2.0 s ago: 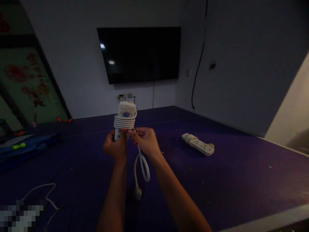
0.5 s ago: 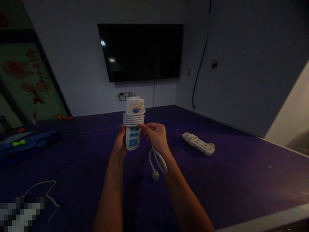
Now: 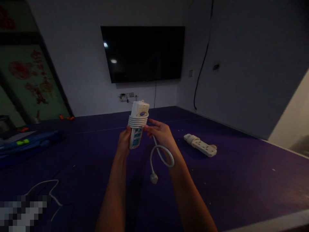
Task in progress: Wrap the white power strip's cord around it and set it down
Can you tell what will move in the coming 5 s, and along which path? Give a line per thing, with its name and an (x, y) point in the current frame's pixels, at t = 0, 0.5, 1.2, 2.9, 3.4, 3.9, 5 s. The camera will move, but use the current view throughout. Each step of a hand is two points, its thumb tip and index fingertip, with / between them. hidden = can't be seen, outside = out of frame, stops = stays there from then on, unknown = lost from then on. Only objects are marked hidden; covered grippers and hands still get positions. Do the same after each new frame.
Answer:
white power strip with blue sockets and cord: (138, 124) (136, 120) (146, 119) (103, 124) (136, 125) (135, 126) (120, 124)
left hand: (129, 125)/(139, 130) (136, 128)/(133, 125) (142, 128)/(136, 123) (109, 123)/(117, 130) (131, 123)/(139, 128) (125, 121)/(141, 130) (116, 125)/(130, 124)
right hand: (143, 125)/(145, 120) (140, 132)/(142, 121) (145, 123)/(145, 121) (151, 124)/(147, 123) (126, 153)/(131, 148) (132, 134)/(132, 135) (144, 125)/(139, 125)

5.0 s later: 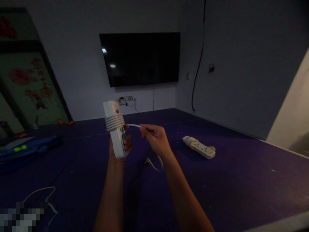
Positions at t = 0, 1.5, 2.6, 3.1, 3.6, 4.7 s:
white power strip with blue sockets and cord: (116, 128) (136, 125) (124, 126) (135, 124) (148, 120) (137, 127)
left hand: (113, 129)/(127, 128) (128, 129)/(133, 129) (121, 132)/(122, 135) (140, 136)/(136, 131) (140, 131)/(139, 125) (135, 129)/(135, 135)
right hand: (140, 129)/(135, 129) (140, 126)/(139, 132) (127, 137)/(125, 146) (129, 133)/(132, 137) (147, 123)/(151, 136) (141, 129)/(142, 135)

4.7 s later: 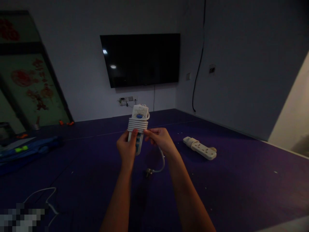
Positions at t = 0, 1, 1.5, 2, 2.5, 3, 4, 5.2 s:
white power strip with blue sockets and cord: (138, 128) (129, 128) (142, 124) (151, 125) (147, 127) (142, 126) (127, 126) (143, 122)
left hand: (136, 130)/(136, 136) (130, 133)/(126, 134) (143, 136)/(136, 127) (140, 129)/(140, 126) (141, 129)/(148, 137) (135, 129)/(140, 140) (123, 129)/(126, 134) (134, 132)/(133, 128)
right hand: (142, 130)/(143, 136) (125, 142)/(129, 143) (137, 130)/(141, 137) (151, 123)/(155, 138) (149, 128)/(152, 139) (144, 128)/(145, 138) (142, 129)/(136, 136) (143, 126)/(145, 135)

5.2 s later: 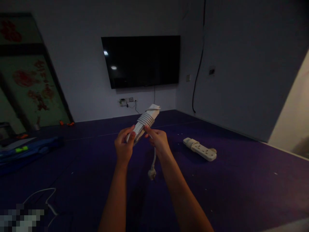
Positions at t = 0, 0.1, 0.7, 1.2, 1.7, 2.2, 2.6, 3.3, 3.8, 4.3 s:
white power strip with blue sockets and cord: (144, 122) (144, 124) (136, 129) (133, 126) (123, 125) (127, 123) (135, 125) (141, 126) (139, 125) (128, 124)
left hand: (135, 132)/(134, 129) (132, 130)/(132, 128) (130, 130)/(136, 136) (126, 128)/(130, 133) (115, 127)/(125, 130) (125, 130)/(122, 129) (134, 135)/(123, 131) (133, 130)/(136, 137) (130, 129)/(135, 136) (122, 129)/(128, 134)
right hand: (144, 126)/(146, 136) (146, 126)/(146, 135) (138, 135)/(138, 135) (135, 134)/(136, 132) (140, 134)/(137, 137) (131, 138)/(129, 143) (133, 132)/(137, 142) (143, 128)/(149, 142) (143, 129)/(141, 129) (146, 132)/(144, 122)

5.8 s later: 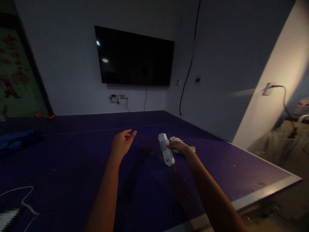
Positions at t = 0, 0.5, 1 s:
white power strip with blue sockets and cord: (166, 149) (169, 150) (173, 151)
left hand: (136, 132)/(133, 131) (127, 129)/(125, 129) (126, 133)/(124, 130)

